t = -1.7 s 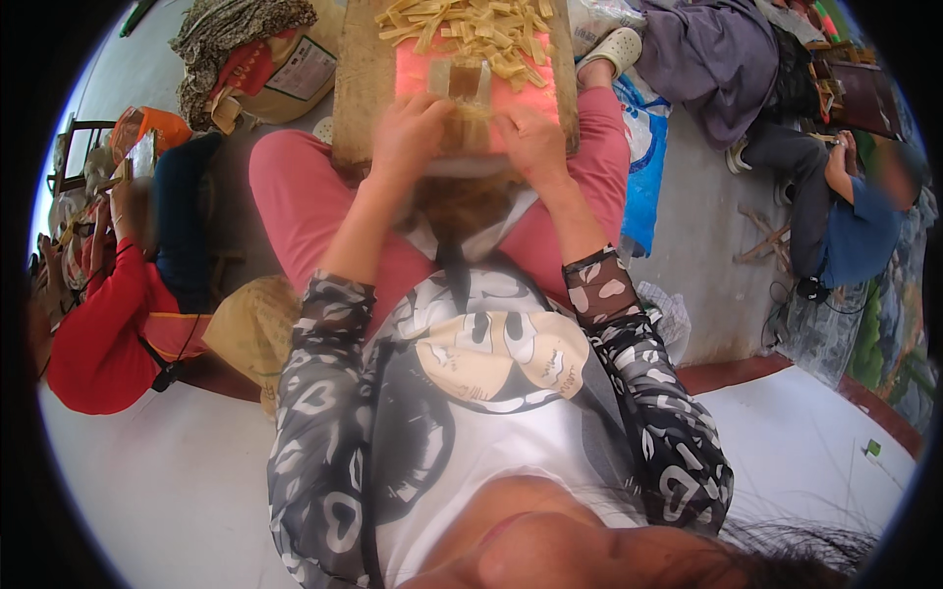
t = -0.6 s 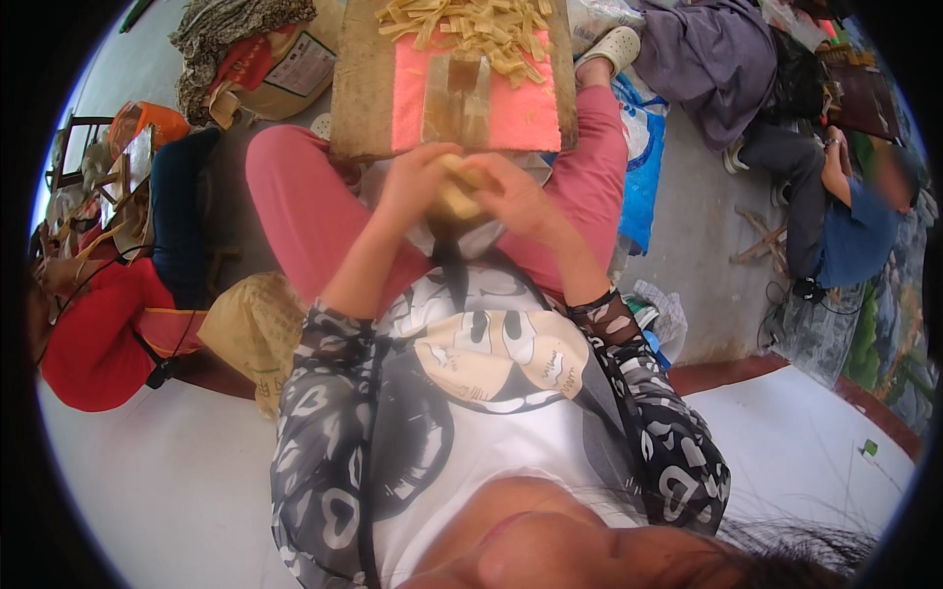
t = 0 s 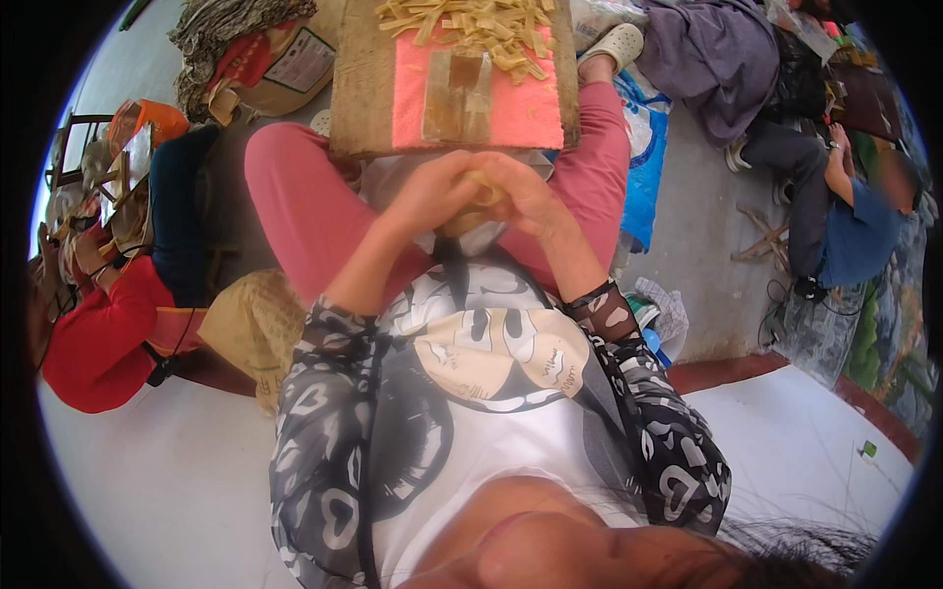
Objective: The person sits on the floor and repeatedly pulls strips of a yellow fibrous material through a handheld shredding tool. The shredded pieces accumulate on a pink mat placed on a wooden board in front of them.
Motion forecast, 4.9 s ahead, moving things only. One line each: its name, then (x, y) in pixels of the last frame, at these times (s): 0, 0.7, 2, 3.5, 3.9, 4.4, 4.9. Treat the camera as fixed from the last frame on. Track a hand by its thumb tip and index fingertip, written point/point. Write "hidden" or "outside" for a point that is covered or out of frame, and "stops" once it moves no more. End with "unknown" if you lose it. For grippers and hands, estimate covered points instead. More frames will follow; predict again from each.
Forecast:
long yellow fibrous strip: (480, 188) (474, 168) (482, 190) (468, 166) (457, 172) (480, 165) (470, 168)
left hand: (469, 179)/(477, 173) (476, 184)/(466, 182) (470, 188)/(461, 184) (447, 171)/(449, 148) (450, 155)/(458, 154) (463, 168)/(472, 152) (463, 173)/(464, 169)
right hand: (485, 164)/(474, 165) (487, 166)/(478, 170) (501, 146)/(507, 149) (486, 176)/(474, 163) (452, 200)/(447, 177) (498, 151)/(487, 155) (475, 175)/(469, 169)

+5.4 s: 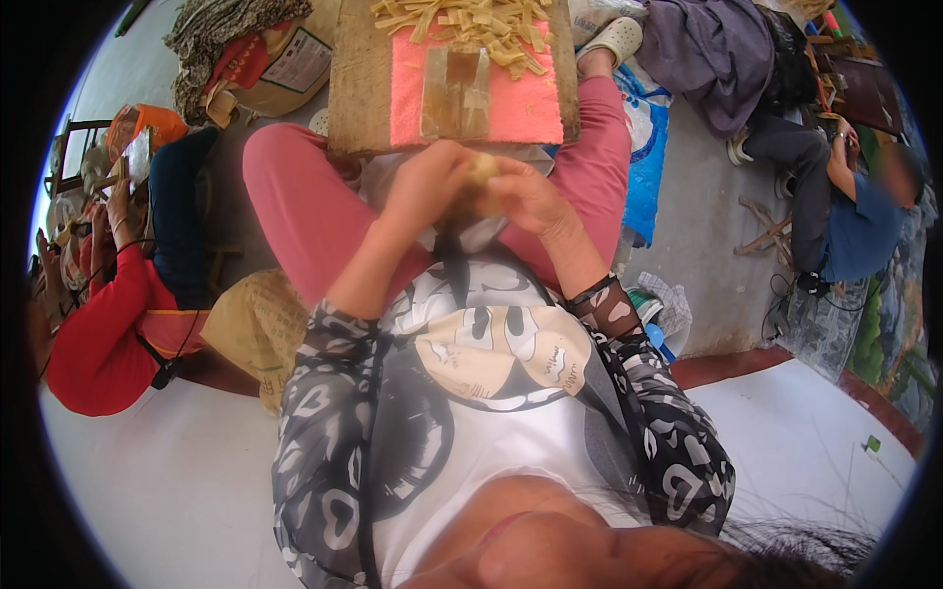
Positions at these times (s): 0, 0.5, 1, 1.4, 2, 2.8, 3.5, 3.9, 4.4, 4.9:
long yellow fibrous strip: (480, 169) (491, 167) (471, 194) (482, 179) (471, 90) (452, 138) (480, 154) (471, 170) (453, 163) (459, 161)
left hand: (468, 167)/(462, 155) (465, 175)/(459, 197) (482, 178)/(475, 181) (466, 178)/(457, 179) (441, 99)/(447, 87) (405, 127)/(410, 112) (469, 183)/(465, 181) (453, 179)/(462, 177) (440, 157)/(456, 146) (446, 152)/(457, 140)
right hand: (490, 177)/(470, 161) (511, 131)/(515, 137) (484, 154)/(486, 153) (506, 139)/(511, 135) (493, 105)/(496, 94) (494, 155)/(480, 164) (509, 151)/(495, 136) (499, 168)/(483, 154) (464, 182)/(463, 166) (455, 186)/(455, 166)

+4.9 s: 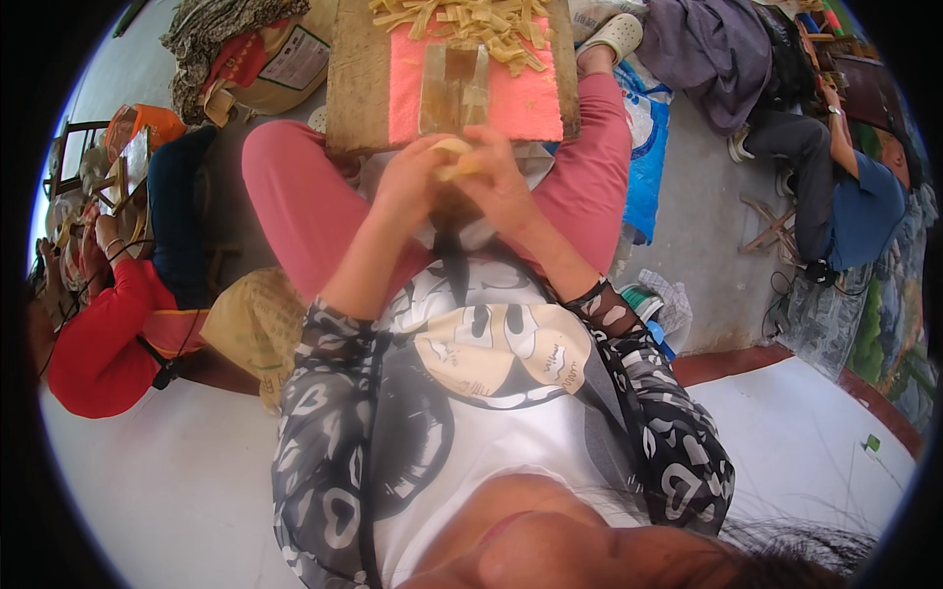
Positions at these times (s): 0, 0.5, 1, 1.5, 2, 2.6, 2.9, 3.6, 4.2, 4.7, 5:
long yellow fibrous strip: (457, 158) (471, 177) (468, 173) (469, 165) (491, 166) (480, 177) (466, 144) (467, 128) (474, 169) (470, 147) (472, 176)
left hand: (444, 149)/(455, 137) (463, 180)/(475, 164) (459, 179)/(460, 180) (455, 170)/(451, 174) (455, 171)/(454, 179) (456, 172)/(451, 175) (440, 145)/(441, 136) (445, 144)/(448, 127) (448, 162)/(450, 141) (450, 154)/(456, 149) (459, 177)/(466, 160)
right hand: (453, 183)/(453, 163) (486, 155)/(471, 152) (473, 174)/(468, 163) (476, 174)/(461, 172) (515, 123)/(519, 127) (499, 137)/(505, 134) (495, 145)/(494, 139) (481, 135)/(485, 138) (478, 168)/(464, 171) (481, 158)/(472, 145) (482, 152)/(474, 163)

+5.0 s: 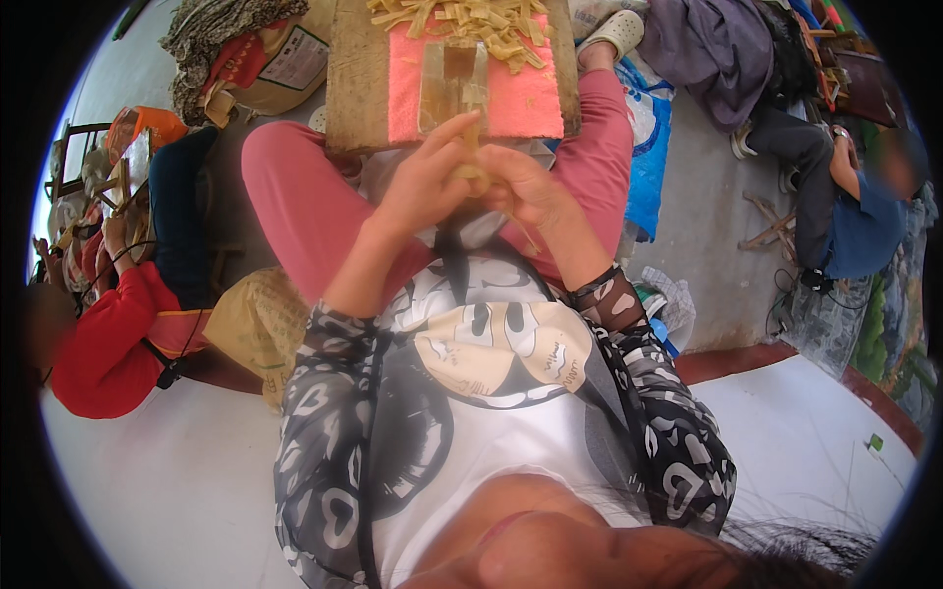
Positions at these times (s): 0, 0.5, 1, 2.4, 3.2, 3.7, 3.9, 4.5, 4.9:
long yellow fibrous strip: (473, 174) (470, 170) (473, 168) (479, 164) (469, 168) (478, 160) (487, 165) (469, 178) (463, 148)
left hand: (459, 175)/(467, 158) (458, 176)/(463, 169) (456, 168)/(449, 156) (454, 164)/(463, 154) (453, 164)/(447, 162) (465, 171)/(466, 148) (466, 175)/(470, 153) (454, 177)/(443, 176) (431, 148)/(436, 136)
right hand: (483, 150)/(475, 161) (476, 173)/(474, 161) (480, 169)/(465, 164) (499, 130)/(501, 126) (493, 134)/(495, 129) (492, 128)/(496, 125) (499, 122)/(503, 120) (481, 132)/(486, 128) (497, 132)/(486, 137)

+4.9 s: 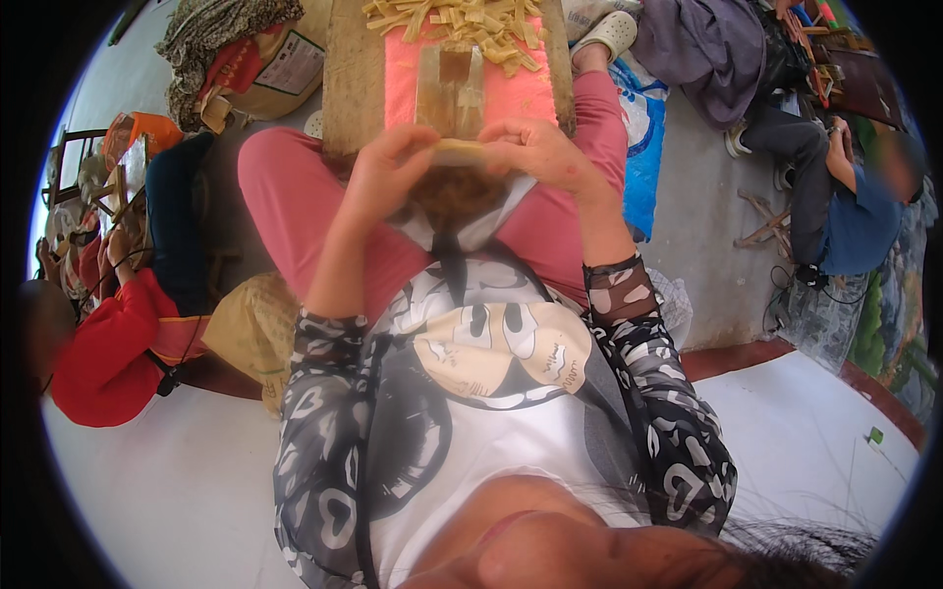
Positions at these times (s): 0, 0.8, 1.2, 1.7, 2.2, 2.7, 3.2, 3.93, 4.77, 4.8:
long yellow fibrous strip: (460, 152) (460, 129) (449, 155) (464, 159) (477, 163) (468, 174) (464, 174) (469, 167) (467, 178) (466, 178)
left hand: (428, 152)/(432, 140) (433, 145)/(438, 125) (411, 145)/(419, 129) (457, 166)/(462, 186) (463, 174)/(468, 162) (460, 180)/(463, 172) (459, 178)/(453, 165) (456, 169)/(452, 182) (448, 177)/(441, 175) (447, 175)/(441, 174)
right hand: (493, 136)/(482, 141) (491, 115)/(494, 114) (494, 175)/(480, 181) (473, 178)/(469, 165) (491, 153)/(485, 152) (470, 177)/(472, 165) (471, 181)/(462, 170) (493, 166)/(475, 165) (488, 163)/(481, 157) (487, 163)/(480, 158)

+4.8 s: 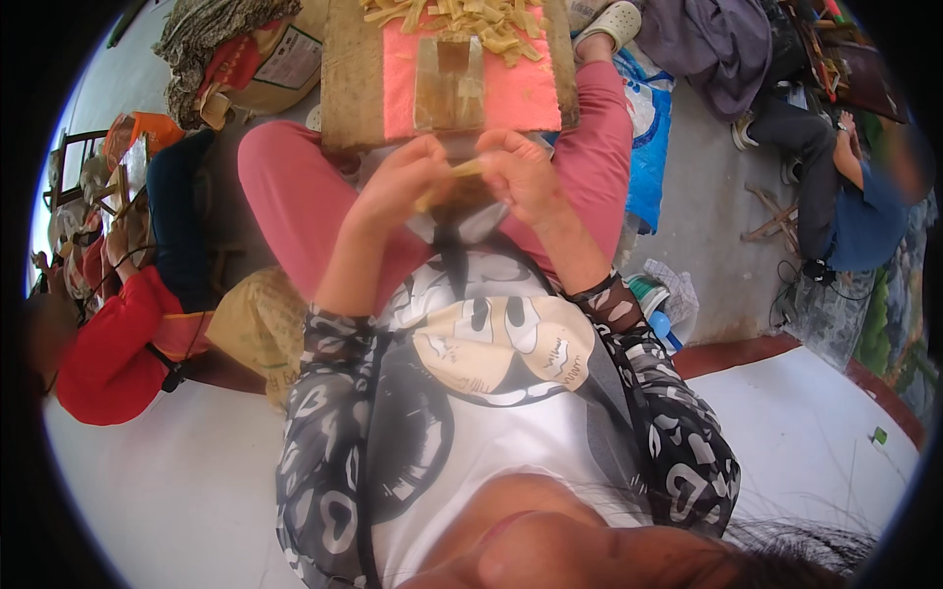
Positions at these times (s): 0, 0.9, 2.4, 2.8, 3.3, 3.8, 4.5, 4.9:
long yellow fibrous strip: (464, 169) (459, 98) hidden hidden hidden hidden hidden hidden
long yellow fibrous strip: hidden hidden hidden (459, 168) (465, 148) (506, 164) (446, 144) (441, 165)
left hand: (445, 167)/(439, 165) (421, 98)/(417, 98) (407, 182)/(412, 168) (441, 153)/(447, 137) (403, 170)/(413, 117) (426, 167)/(438, 102) (356, 138)/(356, 122) (410, 149)/(412, 134)
right hand: (486, 154)/(479, 148) (497, 72)/(495, 70) (528, 119)/(519, 116) (506, 143)/(500, 139) (456, 170)/(443, 155) (586, 151)/(537, 125) (511, 151)/(485, 148) (521, 136)/(506, 134)

